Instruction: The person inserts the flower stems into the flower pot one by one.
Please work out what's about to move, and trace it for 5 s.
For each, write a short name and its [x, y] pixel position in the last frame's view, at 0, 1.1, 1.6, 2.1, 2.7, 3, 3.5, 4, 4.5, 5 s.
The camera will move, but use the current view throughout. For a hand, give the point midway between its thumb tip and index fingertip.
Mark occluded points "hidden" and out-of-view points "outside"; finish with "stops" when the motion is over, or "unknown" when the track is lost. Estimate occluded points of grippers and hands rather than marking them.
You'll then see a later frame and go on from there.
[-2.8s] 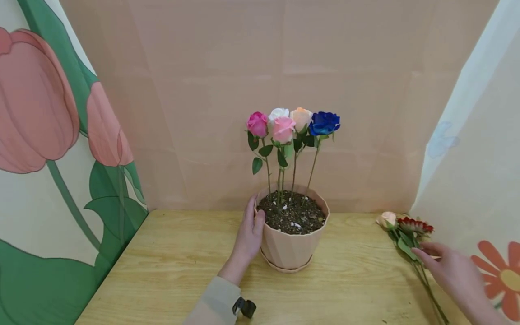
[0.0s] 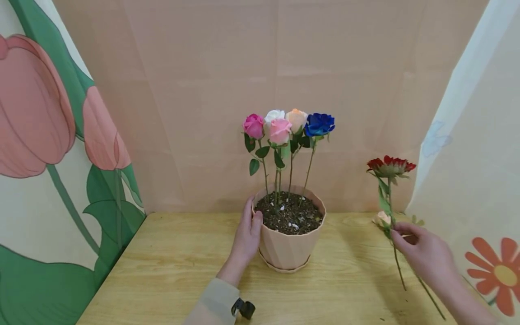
red sunflower stem: [389, 199] [349, 146] [317, 142] [303, 146] [295, 152] [292, 155] [289, 158] stops
right hand: [400, 229] [349, 185] [319, 173] [303, 178] [297, 185] [295, 187] stops

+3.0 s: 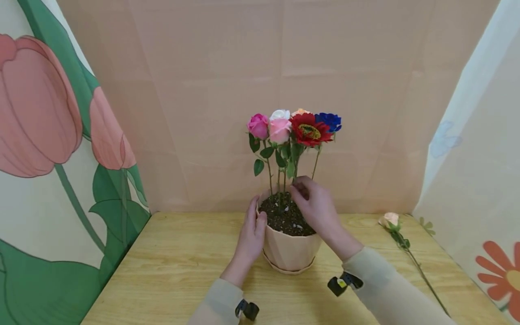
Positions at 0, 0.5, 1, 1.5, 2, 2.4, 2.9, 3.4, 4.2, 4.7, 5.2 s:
right hand: [300, 187] [298, 190] [297, 193] [297, 191] [298, 191] [299, 189] [321, 193] [368, 207] [417, 235] [427, 251] [429, 260]

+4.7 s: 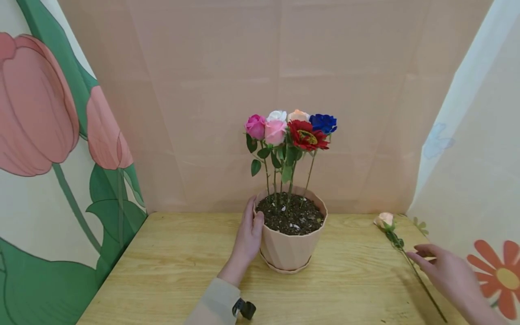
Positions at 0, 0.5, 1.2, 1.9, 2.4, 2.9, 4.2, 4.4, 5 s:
peach rose stem: [400, 246] [400, 246] [400, 246] [400, 246] [400, 245] [398, 245] [394, 180] [388, 167] [360, 145]
right hand: [421, 249] [422, 259] [420, 265] [422, 267] [423, 272] [425, 275] [397, 217] [388, 204] [352, 182]

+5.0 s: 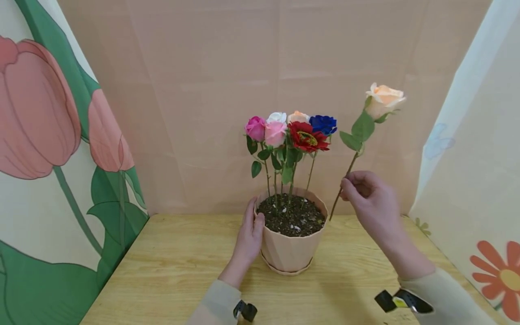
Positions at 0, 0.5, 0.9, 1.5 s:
peach rose stem: [360, 146] [334, 151] [325, 158] [317, 165]
right hand: [353, 183] [331, 183] [325, 190] [320, 196]

